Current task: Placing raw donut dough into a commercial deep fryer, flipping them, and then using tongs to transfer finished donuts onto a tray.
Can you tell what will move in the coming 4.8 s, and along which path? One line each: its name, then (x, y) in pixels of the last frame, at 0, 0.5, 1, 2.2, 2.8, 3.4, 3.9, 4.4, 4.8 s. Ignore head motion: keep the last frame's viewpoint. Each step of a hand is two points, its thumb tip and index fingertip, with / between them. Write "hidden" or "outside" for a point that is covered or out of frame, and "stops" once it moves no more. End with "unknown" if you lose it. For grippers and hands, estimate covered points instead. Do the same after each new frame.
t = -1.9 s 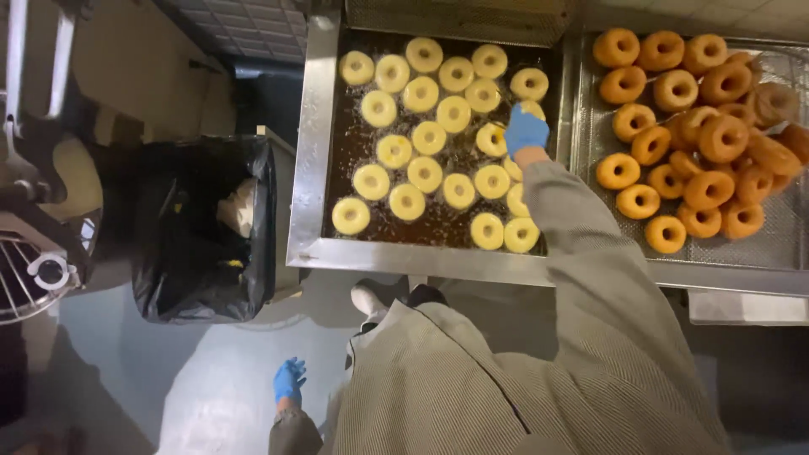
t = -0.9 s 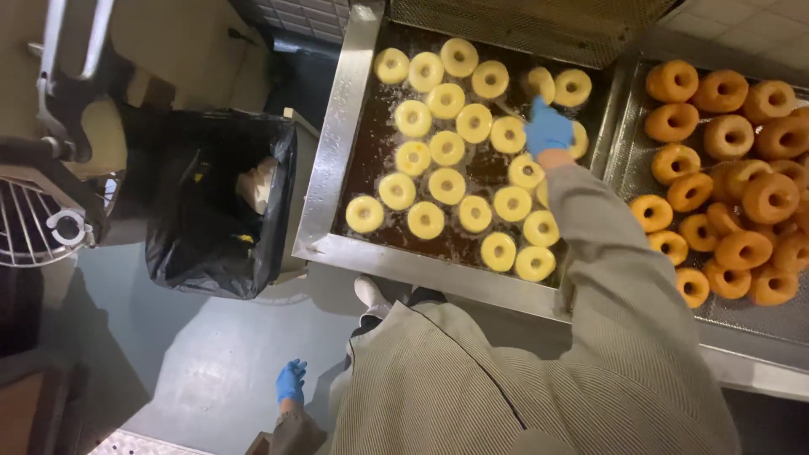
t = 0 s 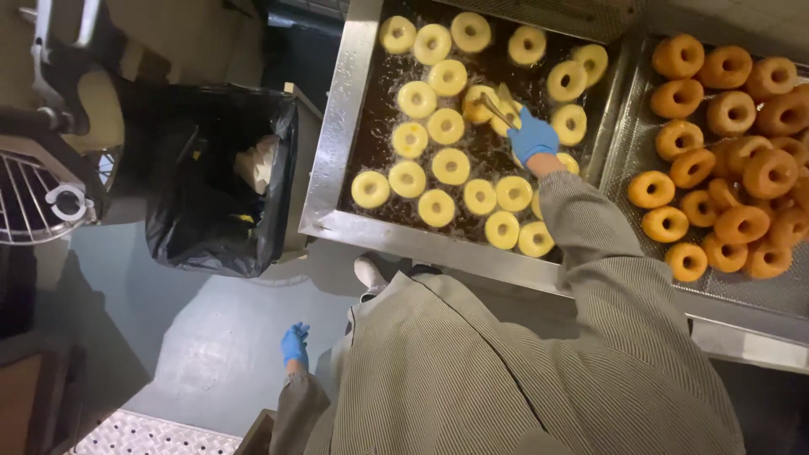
metal tongs: (501, 109) (492, 72) (515, 50) (486, 33) (459, 93) (431, 154) (408, 181) (371, 171) (433, 198)
pale dough ring: (479, 104) (466, 83) (466, 83) hidden hidden hidden hidden hidden hidden
pale dough ring: (470, 32) (470, 32) (497, 34) (528, 44) hidden hidden hidden hidden hidden
pale dough ring: (432, 44) (432, 44) (432, 44) (475, 25) (499, 55) hidden hidden hidden hidden
pale dough ring: (370, 190) (370, 190) (370, 190) (370, 190) (370, 190) (370, 190) (370, 190) (338, 170) (334, 172)
left hand: (292, 319)/(303, 314) (298, 339)/(308, 333) (308, 351)/(320, 342) (330, 356)/(339, 355) (293, 310)/(302, 315) (253, 263)/(251, 257) (268, 217)/(263, 231) (242, 222)/(234, 229) (209, 244)/(209, 239)
right hand: (508, 130)/(521, 105) (495, 94)/(511, 70) (506, 71)/(525, 51) (486, 50)/(497, 34) (425, 138)/(426, 115) (441, 170)/(448, 146) (415, 188)/(422, 168) (391, 185)/(391, 171) (431, 214)/(450, 190)

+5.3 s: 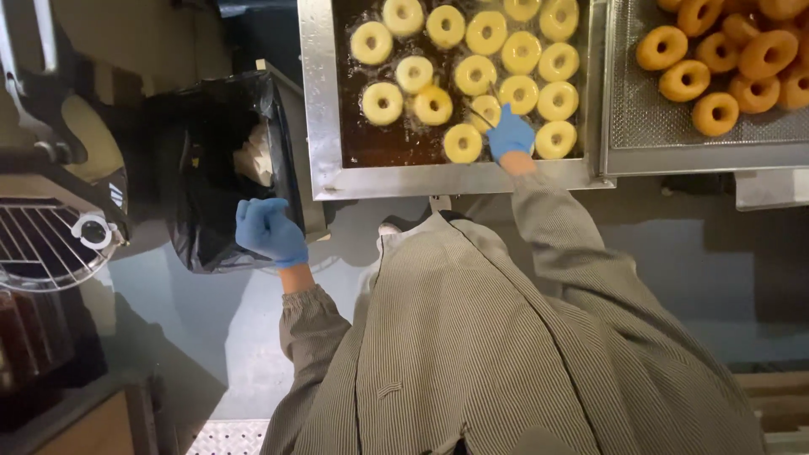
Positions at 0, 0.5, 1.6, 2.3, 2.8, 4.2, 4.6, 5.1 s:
metal tongs: (485, 114) (497, 127) (536, 116) (550, 78) (487, 142) (506, 133) (509, 126) (509, 124)
pale dough ring: (484, 112) (488, 111) (440, 92) (440, 92) (440, 92) hidden hidden hidden
pale dough ring: (557, 101) (557, 101) (538, 98) (549, 58) (528, 58) hidden hidden hidden
pale dough ring: hidden hidden (496, 135) (496, 135) (462, 141) (471, 99) stops
pale dough ring: hidden hidden hidden (527, 132) (527, 132) (506, 140) (485, 114) (482, 100)
left hand: (273, 206)/(282, 207) (263, 218)/(265, 215) (261, 226)/(262, 237) (263, 230)/(262, 238) (239, 226)/(243, 226) (297, 256)/(298, 247) (378, 216)/(385, 206) (334, 187)/(341, 185)
right hand: (489, 127)/(503, 107) (496, 151)/(513, 132) (534, 138)/(551, 128) (552, 96)/(565, 92) (502, 164)/(510, 143) (520, 150)/(528, 134) (518, 145)/(528, 127) (531, 142)/(531, 117)

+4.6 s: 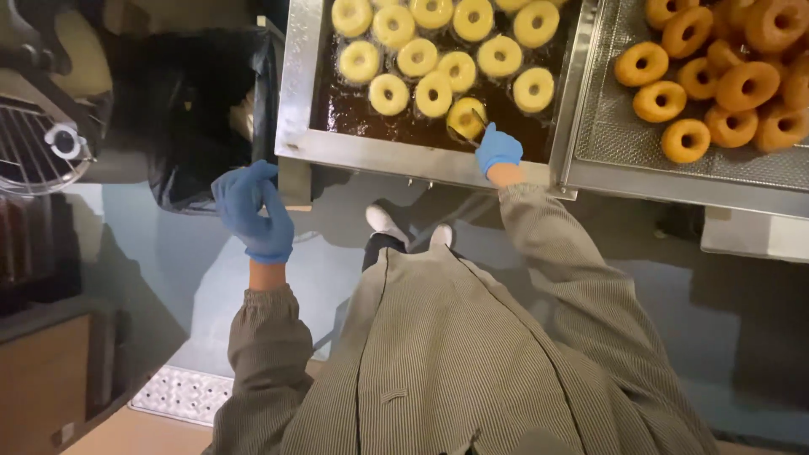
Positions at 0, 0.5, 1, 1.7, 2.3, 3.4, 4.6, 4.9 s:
metal tongs: (473, 129) (472, 126) (504, 123) (447, 91) (453, 76) (483, 6) (776, 121) (808, 127)
perforated steel fryer lid: hidden hidden hidden hidden outside outside (388, 37) (388, 37)
left hand: (265, 182)/(270, 173) (226, 150)/(231, 148) (192, 100)/(199, 106) outside outside outside (393, 171)/(385, 174) (464, 231)/(457, 227)
right hand: (480, 148)/(492, 132) (491, 146)/(494, 122) (503, 146)/(521, 125) (450, 119)/(464, 98) (455, 101)/(474, 89) (492, 22)/(505, 6) (754, 153)/(784, 152) (783, 161)/outside

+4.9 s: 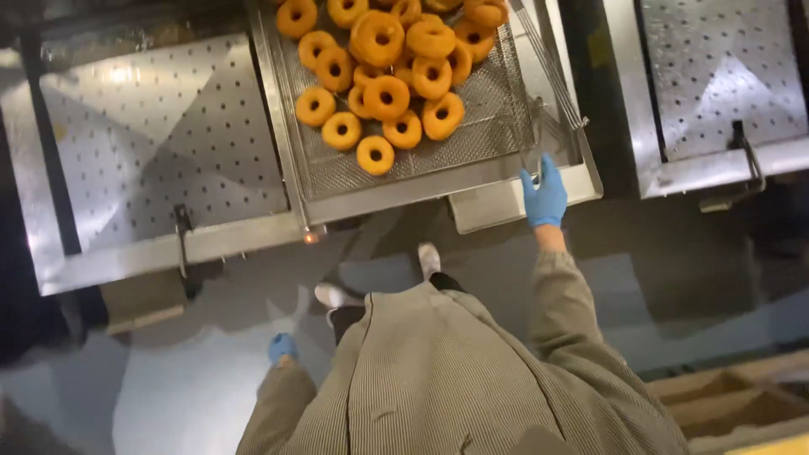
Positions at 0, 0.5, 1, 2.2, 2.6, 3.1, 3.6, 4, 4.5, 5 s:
white paper sheet: hidden hidden hidden outside (401, 450) (424, 356) (412, 208) (409, 163) (400, 132) (402, 73)
left hand: (309, 304)/(305, 301) (376, 335)/(374, 337) outside outside (388, 450)/outside (368, 341)/(359, 327) (310, 191)/(310, 206) (364, 202)/(360, 210) (292, 152)/(279, 151) (329, 136)/(299, 160)
right hand: (525, 170)/(549, 151) (406, 257)/(410, 253) (361, 412)/(350, 410) (378, 453)/(366, 450) (390, 396)/(391, 386) (420, 294)/(412, 278) (460, 120)/(458, 119) (416, 54)/(419, 52) outside outside

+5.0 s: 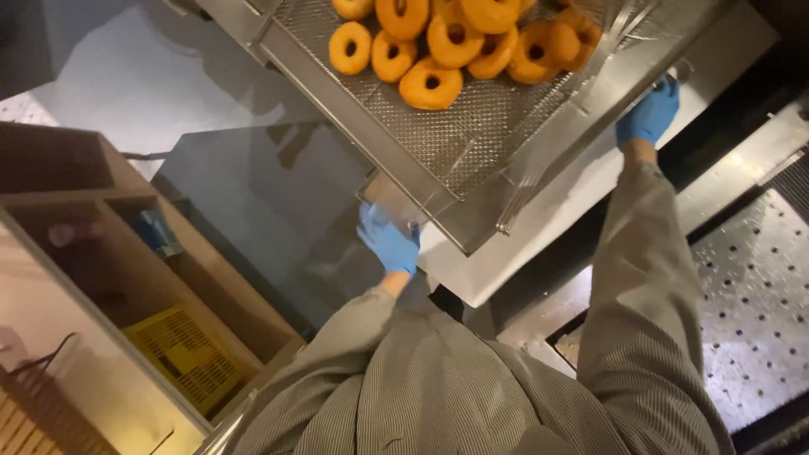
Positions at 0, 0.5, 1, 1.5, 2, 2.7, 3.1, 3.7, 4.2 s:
metal tongs: hidden hidden hidden hidden (481, 183) (521, 173) (465, 132) (314, 114) (396, 94)
white paper sheet: (506, 240) (461, 265) (338, 291) (279, 239) (290, 200) (293, 190) (287, 192) (288, 195) (295, 194)
white rectangular tray: (518, 227) (463, 269) (332, 297) (265, 249) (298, 197) (288, 192) (282, 195) (280, 198) (287, 198)
golden fried donut: (431, 83) (431, 83) (431, 83) (431, 83) (431, 83) (431, 83) (439, 97) (280, 96) (297, 70)
golden fried donut: (350, 48) (350, 48) (350, 48) (350, 48) (350, 48) (350, 48) (350, 48) (350, 48) (359, 67)
left hand: (414, 225)/(378, 217) (374, 257)/(380, 260) (229, 319)/(229, 329) (179, 290)/(189, 292) (189, 243)/(203, 253) (193, 259)/(207, 274) (188, 261)/(204, 280) (186, 262)/(197, 273) (192, 259)/(204, 273)
right hand: (655, 88)/(654, 73) (608, 124)/(620, 122) (454, 265)/(470, 255) (407, 200)/(402, 185) (353, 185)/(353, 159) (495, 196)/(532, 189) (479, 146)/(473, 160) (339, 137)/(336, 143) (418, 103)/(407, 118)

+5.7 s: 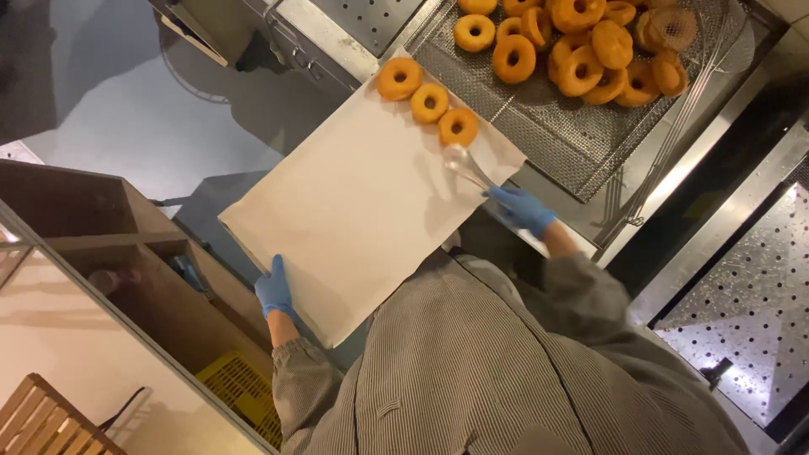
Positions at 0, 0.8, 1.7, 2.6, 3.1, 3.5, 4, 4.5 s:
metal tongs: (471, 171) (509, 190) (537, 133) (394, 163) (493, 85) (446, 121) (498, 86) (456, 173)
white paper sheet: (369, 200) (367, 202) (363, 202) (369, 205) (377, 212) (357, 223) (355, 211) (355, 211)
white rectangular tray: (369, 200) (367, 202) (363, 202) (369, 205) (377, 212) (357, 223) (355, 211) (355, 211)
golden fried donut: (399, 78) (401, 83) (397, 83) (396, 82) (407, 89) (384, 96) (384, 85) (385, 81)
golden fried donut: (430, 102) (430, 107) (427, 107) (427, 105) (437, 113) (414, 124) (415, 108) (415, 107)
golden fried donut: (458, 126) (459, 133) (455, 132) (454, 128) (462, 137) (440, 146) (441, 133) (441, 131)
golden fried donut: (513, 58) (489, 156) (484, 164) (485, 157) (495, 168) (475, 177) (474, 165) (476, 162)
golden fried donut: (536, 28) (536, 28) (536, 28) (374, 136) (381, 120) (357, 129) (356, 117) (357, 114)
golden fried donut: (474, 32) (474, 32) (474, 32) (474, 32) (474, 32) (414, 92) (385, 141) (385, 139)
golden fried donut: (511, 30) (511, 30) (511, 30) (511, 30) (511, 30) (511, 30) (511, 30) (413, 160)
left hand: (276, 256)/(282, 274) (276, 255)/(280, 272) (274, 259)/(282, 283) (283, 257)/(284, 275) (291, 265)/(290, 285) (273, 278)/(273, 293) (270, 271)/(270, 286) (269, 269)/(267, 278)
right hand: (499, 189)/(488, 191) (526, 210)/(512, 211) (547, 156)/(539, 166) (415, 171)/(407, 183) (502, 90)/(492, 106) (477, 143)/(468, 148) (507, 116)/(498, 128) (497, 196)/(483, 191)

